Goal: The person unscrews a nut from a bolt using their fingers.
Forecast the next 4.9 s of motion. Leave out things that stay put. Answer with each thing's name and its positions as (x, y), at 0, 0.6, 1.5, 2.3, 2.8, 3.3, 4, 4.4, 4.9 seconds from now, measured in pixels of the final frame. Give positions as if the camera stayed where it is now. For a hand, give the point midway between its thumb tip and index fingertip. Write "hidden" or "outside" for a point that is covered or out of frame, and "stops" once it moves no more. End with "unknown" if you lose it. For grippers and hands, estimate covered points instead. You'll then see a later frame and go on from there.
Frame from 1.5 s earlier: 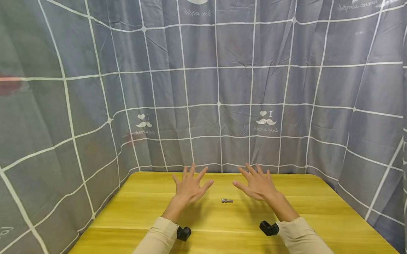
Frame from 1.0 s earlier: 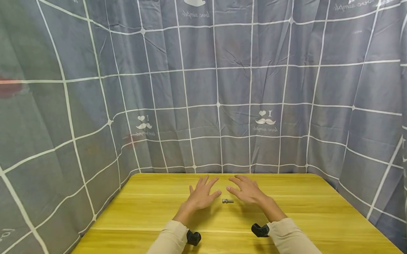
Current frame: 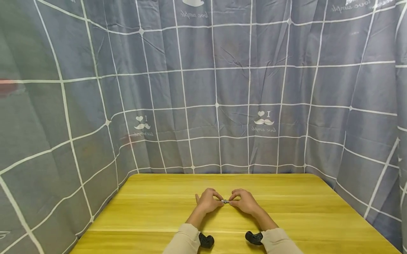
silver metal bolt: (226, 202) (226, 191) (228, 172) (224, 173) (222, 173) stops
small silver hex nut: (225, 202) (225, 191) (226, 172) (225, 173) (223, 172) stops
left hand: (222, 204) (222, 193) (223, 172) (221, 173) (221, 173) stops
right hand: (227, 203) (227, 192) (230, 173) (223, 173) (222, 171) (221, 171) stops

